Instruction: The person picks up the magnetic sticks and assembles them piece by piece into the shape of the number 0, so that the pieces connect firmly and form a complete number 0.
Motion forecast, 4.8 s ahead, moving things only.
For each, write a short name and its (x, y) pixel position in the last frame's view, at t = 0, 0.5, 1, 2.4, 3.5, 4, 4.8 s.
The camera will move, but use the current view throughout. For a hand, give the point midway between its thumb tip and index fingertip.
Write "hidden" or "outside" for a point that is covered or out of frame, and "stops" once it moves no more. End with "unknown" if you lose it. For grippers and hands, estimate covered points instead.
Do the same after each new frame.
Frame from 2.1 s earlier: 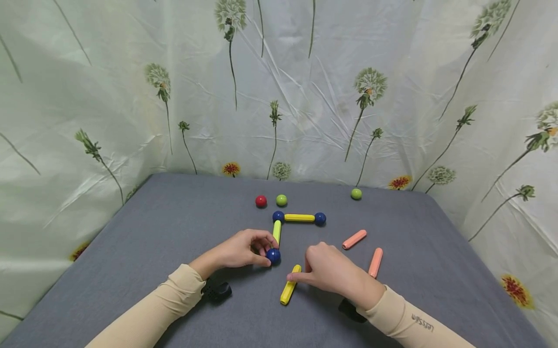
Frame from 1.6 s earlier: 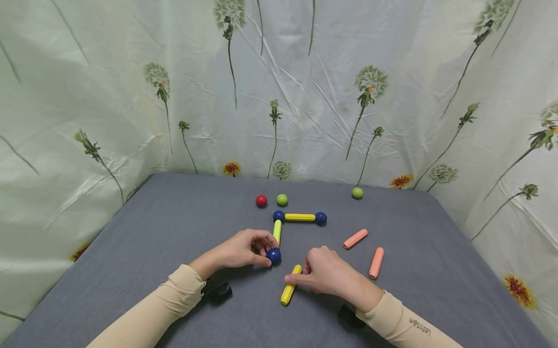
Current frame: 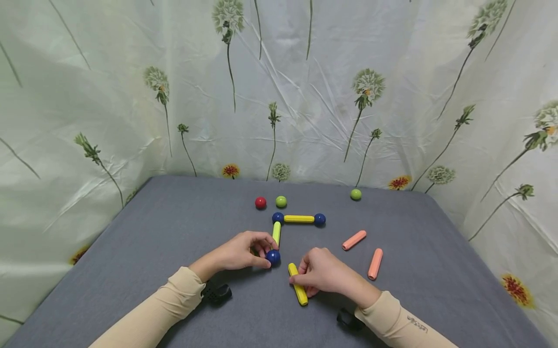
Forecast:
yellow magnetic stick: (298, 284) (291, 290) (280, 292) (270, 284) stops
right hand: (292, 286) (285, 289) (275, 291) (266, 280) (277, 271) (289, 224) (280, 197)

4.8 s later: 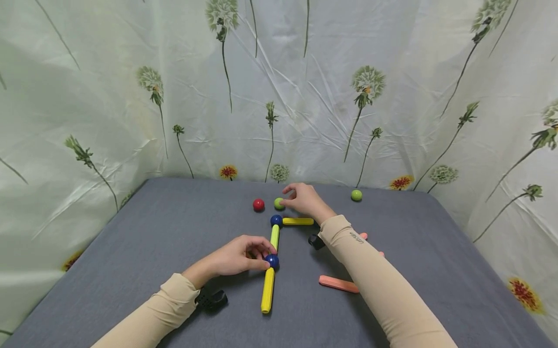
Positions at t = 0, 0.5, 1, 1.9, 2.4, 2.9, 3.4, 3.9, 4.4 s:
green magnetic ball: (279, 204) (279, 203) (279, 205) (290, 212) (294, 229) (292, 259) (284, 298) (278, 319) (274, 322)
right hand: (278, 199) (273, 203) (273, 205) (284, 212) (290, 231) (287, 263) (279, 305) (272, 325) (267, 330)

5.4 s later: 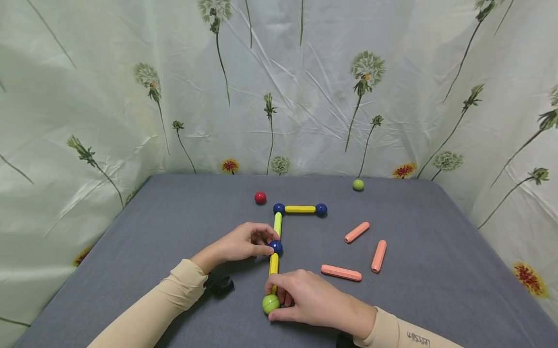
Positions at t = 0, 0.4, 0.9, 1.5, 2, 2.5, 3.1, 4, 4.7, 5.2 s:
pink magnetic stick: (341, 273) (341, 273) (341, 273) (341, 273) (341, 273) (341, 273) (341, 274) (333, 277) (315, 299) (305, 311)
left hand: (274, 248) (275, 248) (274, 248) (270, 259) (270, 288) (271, 309) (273, 312) (272, 309) stops
right hand: (265, 311) (264, 311) (267, 308) (292, 287) (315, 270) (330, 269) (340, 277) (337, 285) (319, 303) (310, 314)

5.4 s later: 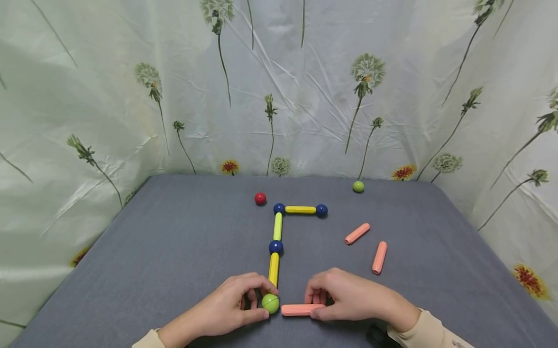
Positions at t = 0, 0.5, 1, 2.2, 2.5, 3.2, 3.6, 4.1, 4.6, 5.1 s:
right hand: (307, 315) (305, 313) (304, 310) (303, 285) (296, 244) (266, 198) (259, 196) (257, 198) (254, 201) (254, 204)

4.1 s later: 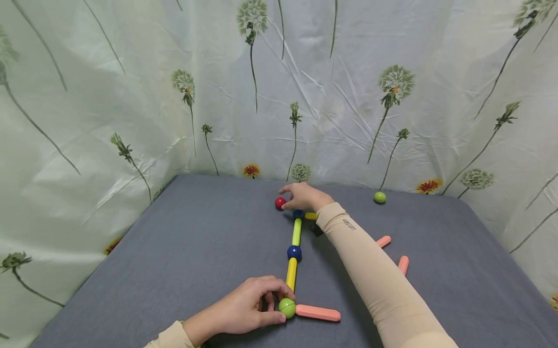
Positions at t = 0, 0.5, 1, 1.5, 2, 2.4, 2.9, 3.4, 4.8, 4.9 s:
red magnetic ball: (280, 203) (280, 203) (280, 205) (285, 199) (293, 202) (304, 213) (329, 234) (339, 260) (356, 292) (355, 294)
left hand: (289, 313) (289, 312) (289, 313) (290, 312) (291, 313) (291, 312) (292, 313) (296, 311) (314, 317) (314, 318)
right hand: (278, 202) (275, 204) (275, 207) (279, 202) (288, 206) (299, 217) (324, 239) (336, 265) (353, 298) (353, 300)

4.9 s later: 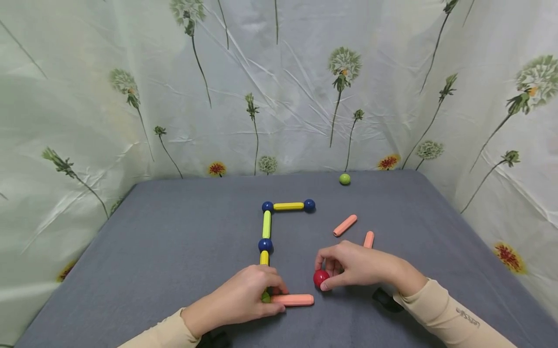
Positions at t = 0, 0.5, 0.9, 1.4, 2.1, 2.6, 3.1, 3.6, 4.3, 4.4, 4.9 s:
red magnetic ball: (321, 278) (322, 288) (321, 293) (321, 296) stops
left hand: (284, 308) (284, 306) (283, 307) (284, 307) (286, 307) (306, 301) (316, 299) (319, 301) stops
right hand: (319, 284) (319, 294) (318, 298) (317, 301) (336, 275) (370, 249) (373, 245) (367, 244) (365, 246) (365, 246) (363, 241)

